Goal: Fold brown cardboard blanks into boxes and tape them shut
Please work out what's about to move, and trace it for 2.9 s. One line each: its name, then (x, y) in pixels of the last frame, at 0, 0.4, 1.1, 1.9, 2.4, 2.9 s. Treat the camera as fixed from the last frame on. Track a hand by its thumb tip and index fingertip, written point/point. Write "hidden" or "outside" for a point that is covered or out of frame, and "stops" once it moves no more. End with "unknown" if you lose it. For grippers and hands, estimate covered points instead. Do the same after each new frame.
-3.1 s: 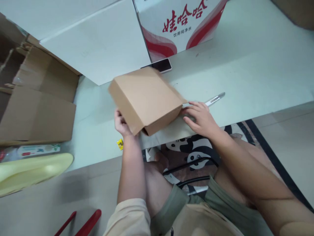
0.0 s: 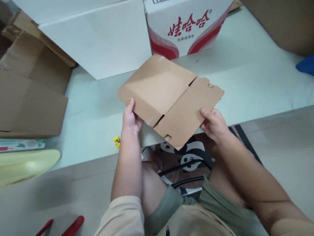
brown cardboard box: (170, 102) (294, 58) hidden hidden hidden hidden
brown cardboard box: hidden hidden hidden outside outside (11, 94)
brown cardboard box: hidden hidden hidden outside outside (24, 56)
left hand: (131, 96)/(137, 97) (127, 98)/(139, 99) (121, 98)/(133, 102) (75, 123)/(73, 113) (70, 129)/(75, 123) (69, 129)/(72, 127)
right hand: (200, 110)/(199, 117) (292, 93)/(301, 112) (204, 93)/(203, 88) (62, 123)/(57, 115) (7, 132)/(1, 118) (52, 89)/(26, 75)

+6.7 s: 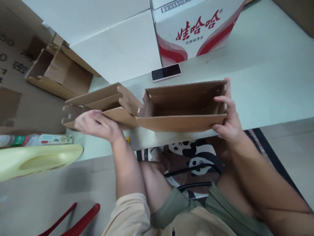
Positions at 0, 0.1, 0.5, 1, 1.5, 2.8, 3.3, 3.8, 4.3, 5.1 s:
white utility knife: (223, 106) (223, 106) (223, 106) (223, 106) (223, 106) (211, 116) (215, 114) (216, 116) (227, 131) hidden
brown cardboard box: (183, 107) (179, 108) (180, 106) (182, 107) (182, 103) (183, 104) (177, 103) (180, 92) (195, 89) (200, 96)
brown cardboard box: hidden (103, 107) (108, 111) stops
right hand: (206, 125)/(209, 102) (201, 126)/(205, 102) (200, 125)/(209, 90) (205, 128)/(205, 92) (209, 115)/(205, 94) (219, 112)/(214, 111) (218, 108)/(209, 105) (209, 107)/(200, 104) (216, 115)/(205, 105) unknown

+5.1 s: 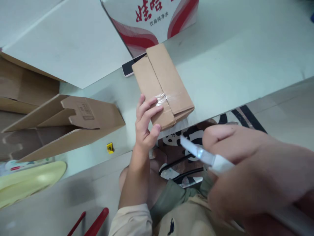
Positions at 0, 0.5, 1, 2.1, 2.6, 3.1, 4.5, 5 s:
white utility knife: hidden hidden hidden (198, 129) (236, 121) (190, 87) (184, 95) (184, 95)
brown cardboard box: (163, 88) (163, 89) (166, 87) (164, 86) (159, 86) (146, 86) (155, 108) (161, 100)
left hand: (162, 128)/(165, 108) (160, 127)/(163, 107) (164, 127)/(168, 108) (173, 129)/(172, 109) (158, 127)/(157, 110) (124, 118)/(119, 104) (116, 117)/(118, 114) unknown

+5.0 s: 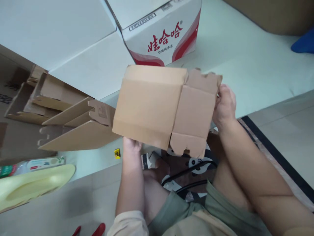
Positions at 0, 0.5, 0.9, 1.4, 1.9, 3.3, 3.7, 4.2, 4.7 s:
brown cardboard box: (166, 110) (217, 83) outside (206, 24) stops
brown cardboard box: (78, 126) (78, 126) (78, 126) (78, 126) (78, 126) (166, 105) (164, 102) (164, 107) (168, 108)
right hand: (221, 84)/(215, 91) (248, 98)/(249, 105) (267, 22)/(274, 20) (179, 95)/(177, 93) (130, 112)/(124, 98) unknown

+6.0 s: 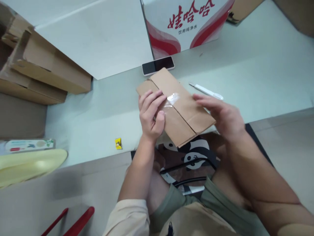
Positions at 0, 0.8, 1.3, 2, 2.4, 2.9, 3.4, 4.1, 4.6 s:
white utility knife: (207, 92) (226, 89) (209, 121) (197, 128) (197, 126) (200, 124) (249, 110) (206, 128) (219, 94)
brown cardboard box: (176, 107) (174, 107) (170, 108) (171, 106) (174, 106) (176, 104) (177, 106) (175, 105) (168, 108)
left hand: (162, 112)/(167, 98) (159, 113)/(168, 99) (160, 114)/(166, 102) (160, 113)/(167, 101) (161, 112)/(167, 102) (161, 112)/(168, 102) (159, 113)/(165, 102) (160, 113)/(165, 102) (149, 111)/(152, 103)
right hand: (217, 106)/(199, 104) (230, 102)/(237, 90) (211, 130)/(206, 130) (202, 141)/(202, 149) (199, 135)/(195, 142) (204, 135)/(198, 141) (260, 126)/(251, 138) (211, 140)/(208, 149) (207, 103)/(206, 97)

